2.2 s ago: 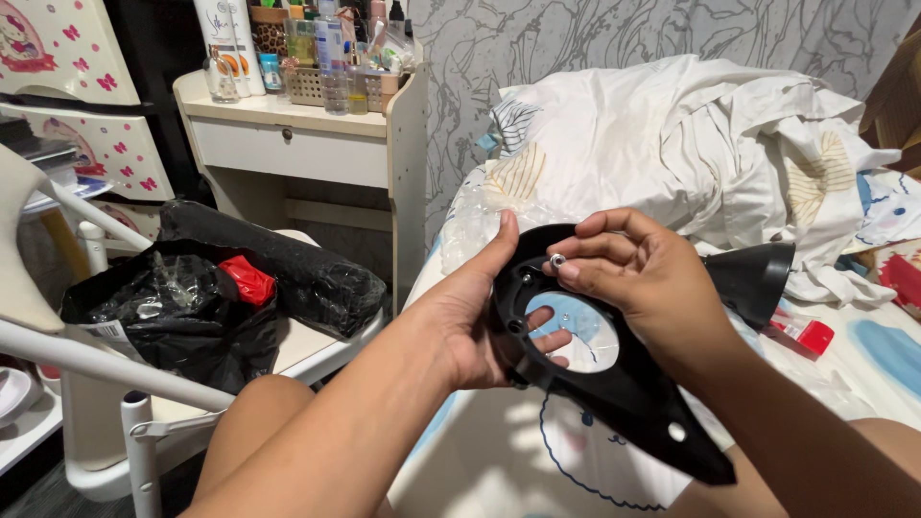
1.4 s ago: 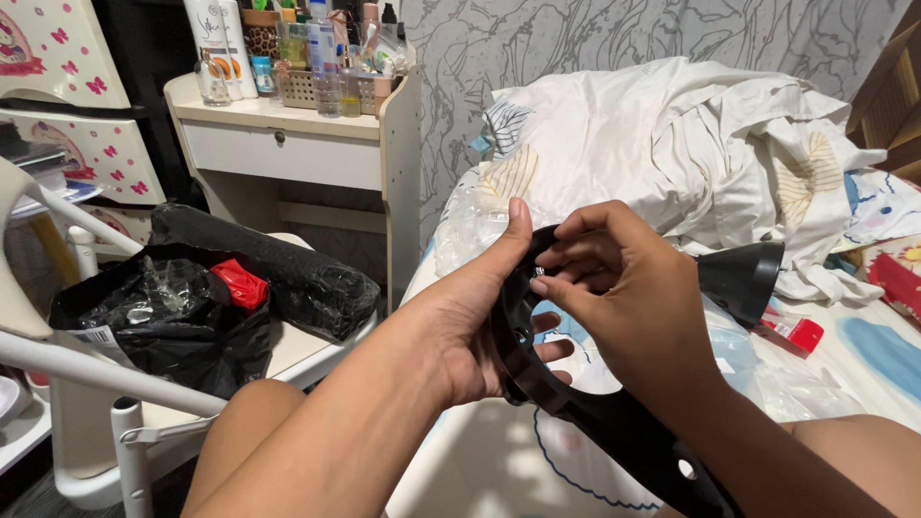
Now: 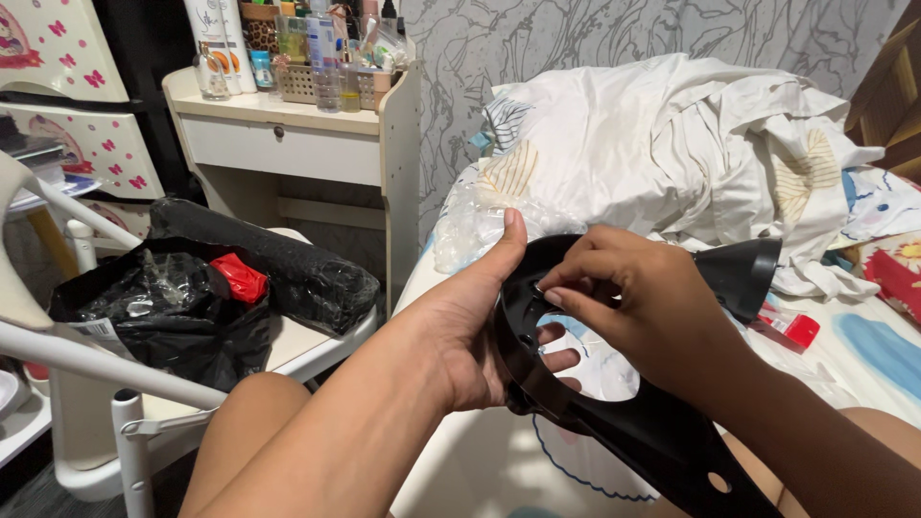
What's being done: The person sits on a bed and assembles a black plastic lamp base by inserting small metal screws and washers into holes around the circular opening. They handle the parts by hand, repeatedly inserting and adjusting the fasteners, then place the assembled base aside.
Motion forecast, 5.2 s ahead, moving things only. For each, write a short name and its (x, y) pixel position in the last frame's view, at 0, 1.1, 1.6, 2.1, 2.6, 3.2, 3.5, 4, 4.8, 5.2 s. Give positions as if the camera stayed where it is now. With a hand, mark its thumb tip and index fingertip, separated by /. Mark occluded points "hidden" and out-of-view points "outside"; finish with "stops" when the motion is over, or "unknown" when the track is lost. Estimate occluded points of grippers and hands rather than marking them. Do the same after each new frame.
black plastic lamp base: (593, 374) (594, 333) (600, 315) (598, 320) (595, 338) (598, 354) (599, 362) (598, 360) (586, 340) (587, 354)
small silver screw: (540, 286) (533, 269) (528, 262) (529, 262) (531, 271) (532, 272) (530, 280) (528, 277) (526, 262) (527, 265)
left hand: (508, 208)/(564, 289) (504, 204)/(553, 267) (484, 212)/(538, 271) (506, 200)/(554, 264) (507, 206)/(549, 270) (520, 204)/(551, 268) (517, 211)/(553, 274) (511, 208)/(554, 274) (510, 196)/(544, 260) (518, 193)/(552, 264)
right hand: (552, 302)/(550, 287) (566, 309)/(541, 276) (567, 299)/(546, 263) (546, 276)/(543, 256) (545, 273)/(550, 276) (545, 286)/(544, 270) (539, 291)/(541, 274) (537, 286)/(537, 269) (536, 278)/(548, 278) (537, 276)/(550, 262)

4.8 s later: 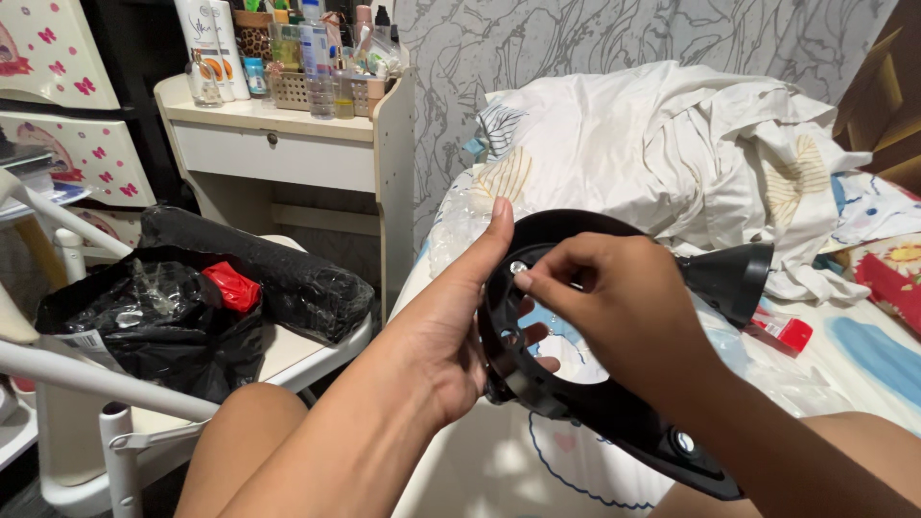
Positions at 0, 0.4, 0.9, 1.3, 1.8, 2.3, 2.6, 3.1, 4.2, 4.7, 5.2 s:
black plastic lamp base: (578, 345) (579, 359) (582, 349) (579, 368) (572, 356) (585, 306) (590, 299) (590, 291) (591, 290) (588, 284) (581, 313)
small silver screw: (518, 268) (519, 271) (516, 278) (513, 284) (516, 269) (514, 256) (514, 252) (515, 241) (512, 242) (510, 240) (505, 261)
left hand: (501, 204)/(536, 266) (509, 201)/(544, 270) (518, 207)/(555, 268) (497, 215)/(536, 275) (500, 202)/(535, 258) (488, 203)/(528, 243) (486, 203)/(528, 235) (493, 191)/(530, 213) (488, 195)/(533, 215) (488, 191)/(530, 212) (483, 210)/(522, 239)
right hand: (528, 284)/(540, 283) (529, 282)/(542, 268) (528, 273)/(541, 270) (524, 295)/(517, 274) (528, 275)/(532, 265) (536, 267)/(529, 269) (544, 264)/(532, 263) (541, 274)/(529, 267) (553, 273)/(528, 275) (517, 266)/(514, 238) (516, 272)/(515, 257)

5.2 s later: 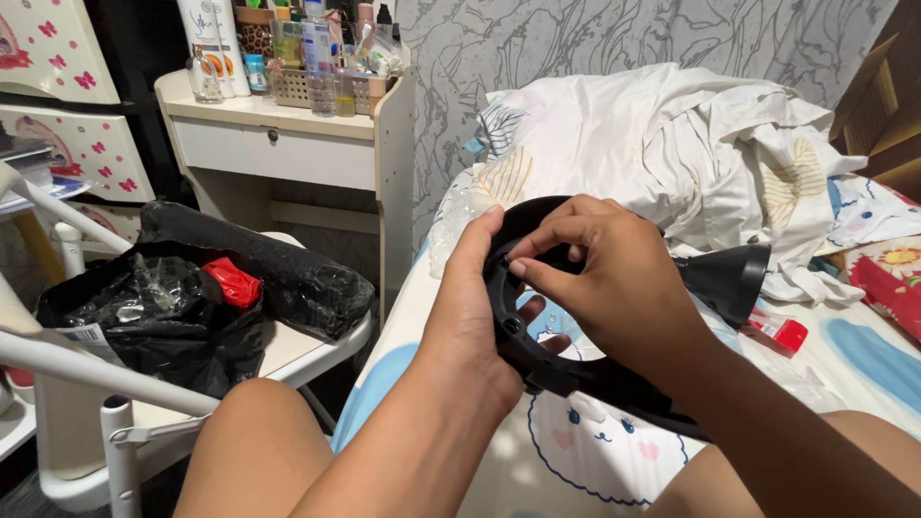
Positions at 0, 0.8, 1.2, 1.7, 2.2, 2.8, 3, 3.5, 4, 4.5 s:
black plastic lamp base: (583, 314) (586, 340) (580, 347) (570, 343) (574, 323) (584, 327) (581, 324) (587, 341) (581, 343) (576, 275)
small silver screw: (508, 260) (508, 268) hidden hidden hidden hidden hidden hidden hidden (516, 234)
left hand: (487, 209)/(525, 239) (497, 207)/(531, 261) (513, 201)/(542, 249) (526, 191)/(543, 238) (553, 158)/(570, 206) (540, 161)/(558, 211) (542, 155)/(562, 208) (533, 178)/(559, 228) (534, 176)/(555, 227) (500, 175)/(537, 208)
right hand: (518, 272)/(518, 256) (520, 275)/(521, 264) (528, 277)/(524, 266) (529, 259)/(525, 234) (547, 236)/(548, 214) (545, 237)/(550, 220) (547, 235)/(551, 220) (543, 257)/(546, 238) (543, 249)/(545, 213) (527, 261)/(540, 225)

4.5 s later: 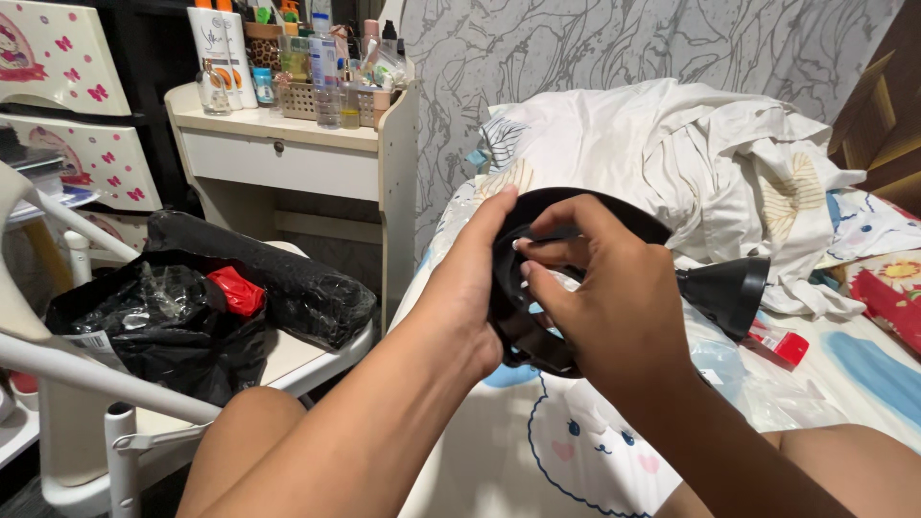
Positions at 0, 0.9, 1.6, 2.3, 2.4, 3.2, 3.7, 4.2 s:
black plastic lamp base: (578, 285) (556, 292) (508, 282) (491, 392) (489, 397) (484, 407) stops
small silver screw: (520, 245) hidden (598, 283) hidden hidden hidden hidden hidden
left hand: (504, 187)/(540, 219) (478, 220)/(509, 242) (505, 210)/(478, 230) (490, 473)/(504, 386) (483, 483)/(501, 399) (427, 393)/(428, 399) (433, 388)/(426, 392) (419, 401)/(419, 385)
right hand: (531, 271)/(543, 236) (499, 254)/(533, 230) (608, 278)/(589, 255) (522, 385)/(548, 434) (517, 404)/(536, 467) (506, 416)/(546, 413) (510, 422)/(543, 395) (511, 418)/(539, 377)

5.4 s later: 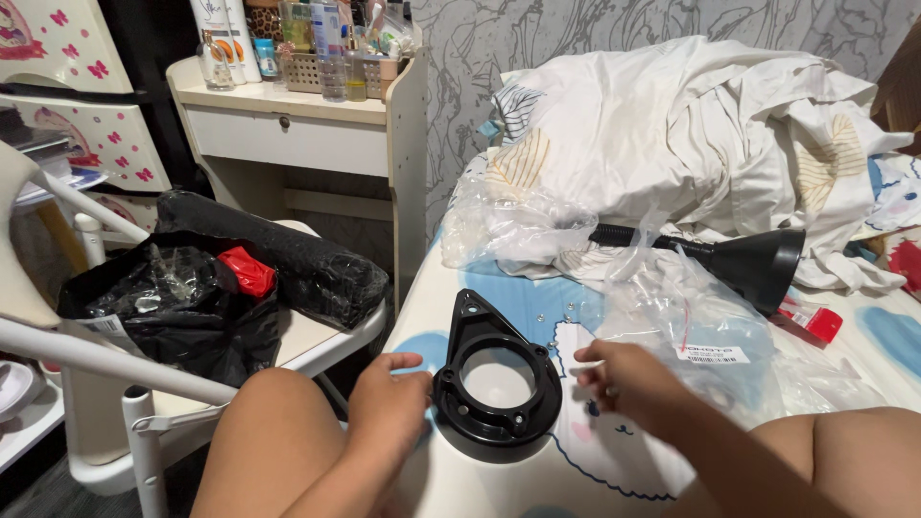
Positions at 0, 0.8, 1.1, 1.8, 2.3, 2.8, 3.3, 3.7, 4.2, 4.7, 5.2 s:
black plastic lamp base: (497, 383) (496, 375) (503, 373) (502, 376) (504, 364) (544, 344) (558, 345) (558, 336) (569, 331) (568, 342) (570, 327)
small silver screw: hidden hidden hidden (500, 321) (526, 302) (524, 237) (505, 257) (511, 241) (518, 229) (516, 248) (513, 227)
left hand: (425, 381)/(418, 363) (479, 387)/(474, 424) (485, 380)/(468, 423) (487, 380)/(467, 414) (471, 351)/(477, 355) (489, 296)/(499, 299) (498, 288)/(500, 287) (502, 270)/(502, 269) (510, 260)/(512, 259) (519, 272)/(516, 272) (505, 257)/(504, 256)
right hand: (584, 349)/(573, 357) (558, 358)/(545, 349) (551, 319)/(549, 302) (508, 314)/(510, 291) (539, 311)/(536, 272) (538, 245)/(533, 208) (516, 263)/(506, 233) (526, 251)/(512, 226) (534, 237)/(533, 226) (529, 254)/(530, 249) (520, 226)/(513, 222)

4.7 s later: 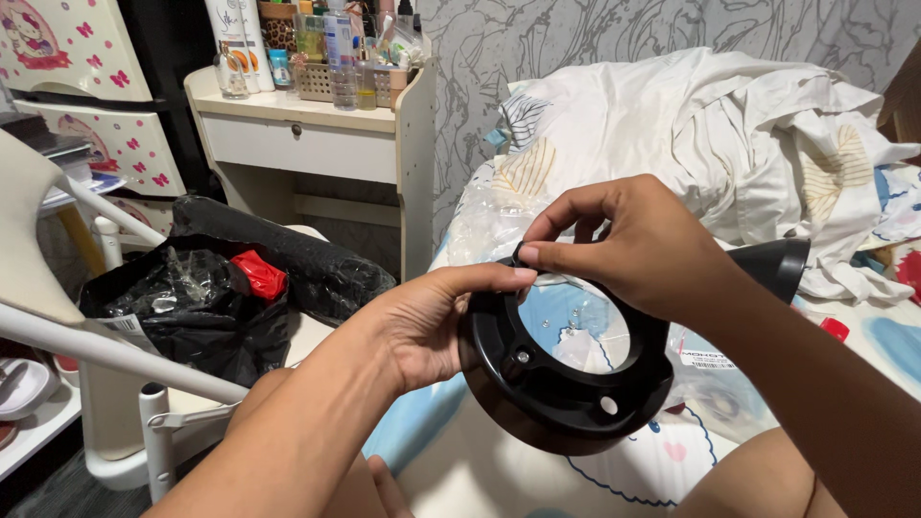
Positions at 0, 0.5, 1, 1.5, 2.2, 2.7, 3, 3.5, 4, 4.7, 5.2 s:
black plastic lamp base: (567, 345) (569, 331) (566, 330) (568, 330) (582, 324) (574, 326) (574, 313) (575, 322) (575, 330) (593, 282) (588, 280)
small silver screw: (518, 253) (515, 233) (529, 226) (535, 228) (545, 212) (548, 223) (548, 207) (551, 220) (563, 228) (535, 185) (526, 189)
left hand: (520, 276)/(518, 276) (507, 262)/(507, 260) (519, 261)/(518, 260) (532, 252)/(529, 254) (537, 243)/(536, 245) (537, 238)/(541, 244) (523, 212)/(533, 230) (520, 223)/(531, 248) (535, 217)/(547, 255) (520, 183)/(530, 225) (514, 185)/(520, 236)
right hand: (530, 259)/(532, 254) (522, 232)/(516, 227) (538, 231)/(532, 217) (552, 243)/(545, 222) (553, 220)/(553, 203) (558, 228)/(559, 226) (561, 216)/(565, 207) (563, 229)/(567, 229) (569, 242)/(557, 225) (674, 162)/(655, 197) (678, 147)/(655, 173)

